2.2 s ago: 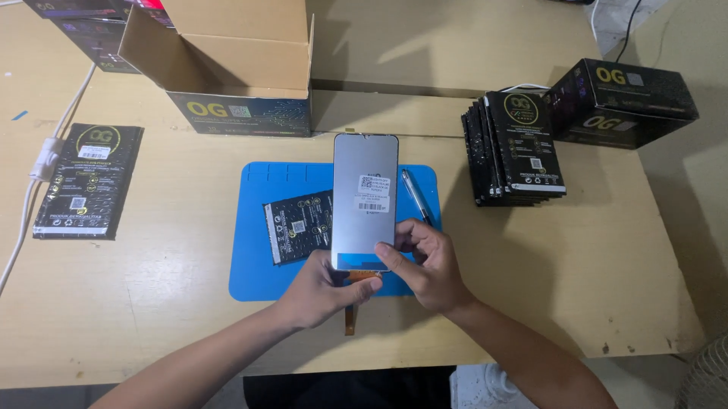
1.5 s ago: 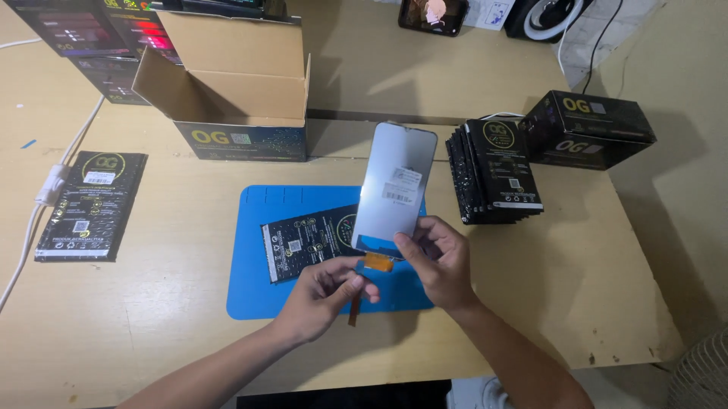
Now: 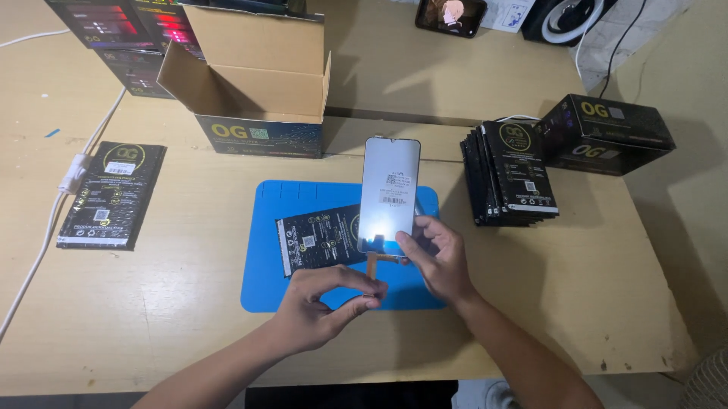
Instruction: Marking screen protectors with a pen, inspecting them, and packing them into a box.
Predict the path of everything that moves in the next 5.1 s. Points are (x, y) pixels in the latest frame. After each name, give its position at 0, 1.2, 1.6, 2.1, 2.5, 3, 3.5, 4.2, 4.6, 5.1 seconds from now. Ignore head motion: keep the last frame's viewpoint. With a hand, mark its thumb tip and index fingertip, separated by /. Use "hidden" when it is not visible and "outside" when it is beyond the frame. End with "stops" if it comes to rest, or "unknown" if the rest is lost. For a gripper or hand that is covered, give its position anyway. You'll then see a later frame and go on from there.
phone screen panel with orange flex cable: (389, 197) (382, 292) (381, 293) (363, 261) (368, 239) (375, 263) (377, 304) (369, 260) (375, 250) (377, 234)
left hand: (379, 306)/(379, 294) (383, 285)/(402, 280) (380, 278)/(386, 299) (359, 250)/(393, 258) (359, 257)/(372, 227) (376, 288)/(371, 265) (385, 370)/(366, 330) (373, 306)/(361, 286) (383, 323)/(378, 255) (373, 291)/(375, 252)
right hand: (398, 238)/(397, 227) (389, 280)/(384, 274) (383, 271)/(387, 276) (360, 322)/(364, 249) (387, 275)/(393, 207) (351, 319)/(365, 224) (368, 280)/(366, 253) (364, 324)/(360, 230) (382, 283)/(354, 242) (381, 257)/(381, 220)

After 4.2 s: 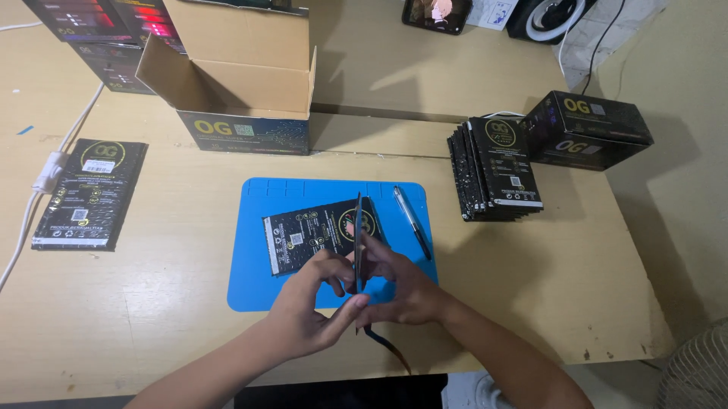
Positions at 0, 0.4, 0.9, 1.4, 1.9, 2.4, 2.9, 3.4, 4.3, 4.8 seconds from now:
phone screen panel with orange flex cable: (358, 256) (364, 246) (366, 230) (339, 240) (334, 238) (348, 265) (346, 259) stops
silver and black pen: (412, 223) (412, 223) (412, 223) (412, 223) (413, 214) (428, 210) (413, 246) (415, 237) stops
left hand: (363, 301)/(350, 282) (373, 318)/(367, 250) (362, 287)/(364, 247) (328, 247)/(334, 221) (332, 245)/(327, 228) (354, 266)/(355, 252) (360, 259)/(353, 257) stops
right hand: (353, 320)/(349, 225) (371, 278)/(343, 238) (371, 253)/(370, 216) (392, 233)/(377, 226) (411, 243)/(421, 236) (404, 241)/(406, 228) (360, 251)/(377, 248) (363, 236)/(378, 246) stops

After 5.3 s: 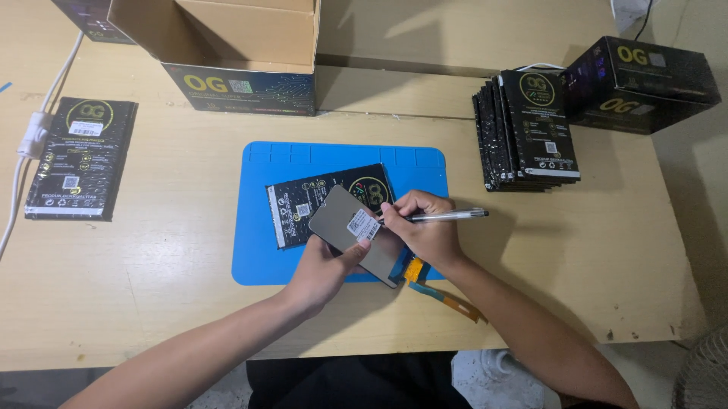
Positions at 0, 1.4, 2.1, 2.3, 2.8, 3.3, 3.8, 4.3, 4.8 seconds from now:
phone screen panel with orange flex cable: (359, 235) (372, 250) (430, 181) (439, 166) (444, 156) (435, 163) hidden hidden hidden
black OG pouch: (313, 201) (313, 201) (313, 201) (350, 207) (345, 206) (344, 205) (358, 198) (362, 180) (580, 100)
silver and black pen: (438, 216) (437, 191) stops
left hand: (374, 233)/(366, 231) (375, 238)/(379, 230) (379, 246)/(361, 168) (366, 245)/(352, 165) (365, 241)/(353, 154) (369, 238)/(355, 154) (370, 237)/(361, 157) (354, 201)/(352, 170) (341, 194)/(344, 174)
right hand: (382, 206)/(396, 219) (420, 196)/(407, 168) (469, 162)/(478, 135) (474, 159)/(495, 130) (482, 160)/(505, 132) (471, 170)/(505, 135) (397, 218)/(397, 183) (385, 224)/(384, 181) (592, 141)/(617, 97)

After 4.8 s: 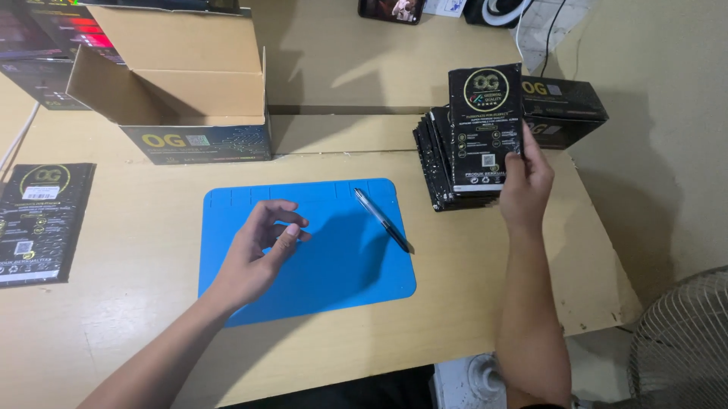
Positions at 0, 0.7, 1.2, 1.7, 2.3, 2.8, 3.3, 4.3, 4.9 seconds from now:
black OG pouch: (486, 128) (471, 147) (471, 147) (464, 156) (375, 237) hidden hidden hidden hidden
stack of black OG pouches: (446, 168) (446, 168) (471, 154) (464, 157) (384, 209) (339, 236) (333, 230) (394, 200) (419, 154)
black OG cardboard box: (188, 116) (188, 116) (188, 116) (188, 116) (188, 116) (188, 116) (188, 116) (228, 126) (277, 217)
left hand: (295, 227)/(297, 209) (339, 226)/(337, 217) (460, 150)/(417, 160) (464, 179)/(422, 165) (354, 263)/(351, 181) (310, 279)/(320, 193) (341, 276)/(295, 189) (214, 168)/(213, 153) (302, 270)/(273, 241)
right hand: (503, 160)/(515, 123) (523, 148)/(513, 142) (510, 126)/(505, 139) (480, 155)/(469, 163) (381, 254)/(376, 209) (351, 280)/(336, 244) (329, 290)/(324, 270) (378, 242)/(372, 234) (389, 244)/(381, 198)

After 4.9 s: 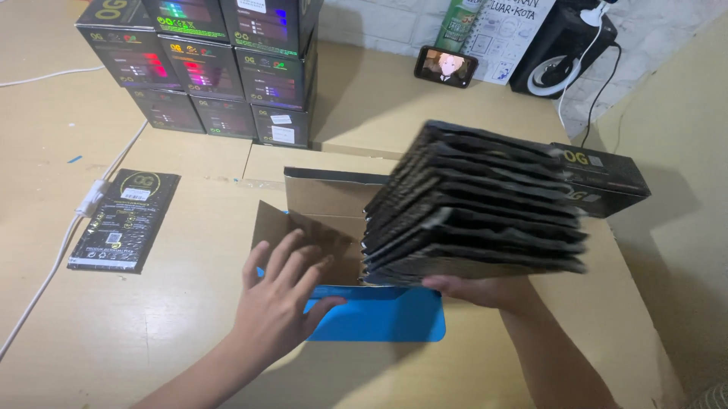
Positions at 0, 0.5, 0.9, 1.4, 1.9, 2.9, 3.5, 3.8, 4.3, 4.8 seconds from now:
stack of black OG pouches: (472, 207) (327, 229) (326, 242) (327, 245) (324, 254) (342, 256) (348, 250) hidden hidden hidden
black OG cardboard box: (336, 244) (343, 269) (349, 269) (352, 267) (348, 265) (349, 255) (348, 253) (351, 256) (346, 252) (352, 256)
left hand: (347, 295)/(325, 265) (323, 295)/(279, 238) (325, 294)/(281, 228) (326, 293)/(283, 230) (325, 294)/(282, 232) (334, 322)/(330, 260) (311, 250)/(299, 182) (306, 256)/(306, 242) (346, 343)/(349, 327) (385, 330)/(366, 289)
right hand: (428, 284)/(425, 240) (343, 281)/(357, 198) (348, 287)/(349, 215) (351, 288)/(348, 221) (334, 313)/(341, 234) (352, 302)/(351, 247) (391, 239)/(390, 221) (397, 261)/(393, 241) (399, 270)/(401, 256) (395, 271)/(398, 259)

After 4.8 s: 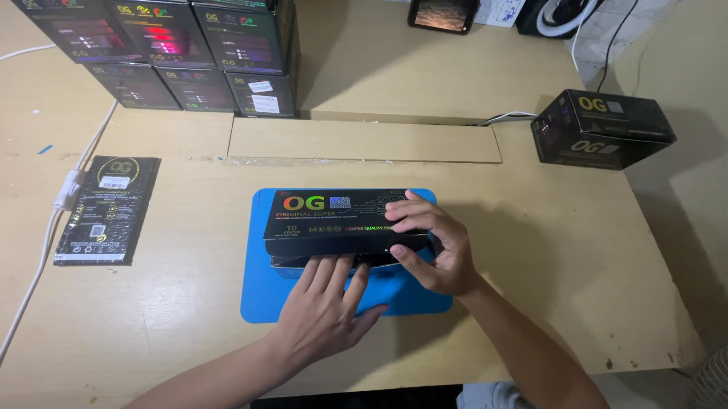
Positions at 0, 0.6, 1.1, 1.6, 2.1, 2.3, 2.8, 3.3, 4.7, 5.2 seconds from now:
black OG cardboard box: (347, 231) (348, 228) (346, 230) (345, 230) (342, 231) (343, 231) (340, 232) (338, 229) (335, 218) (343, 220)
left hand: (388, 306)/(365, 264) (371, 301)/(334, 268) (302, 268)/(280, 248) (313, 259)/(304, 252) (313, 263)/(303, 259) (312, 272)/(303, 264) (308, 271)/(282, 195) (358, 302)/(344, 266) (308, 288)/(290, 268) (326, 292)/(293, 262)
right hand: (394, 245)/(397, 232) (391, 254)/(398, 192) (389, 255)/(385, 224) (383, 260)/(386, 252) (382, 266)/(389, 258) (383, 268)/(389, 261) (389, 273)/(378, 241) (345, 265)/(331, 197) (411, 214)/(395, 210) (401, 255)/(407, 218)

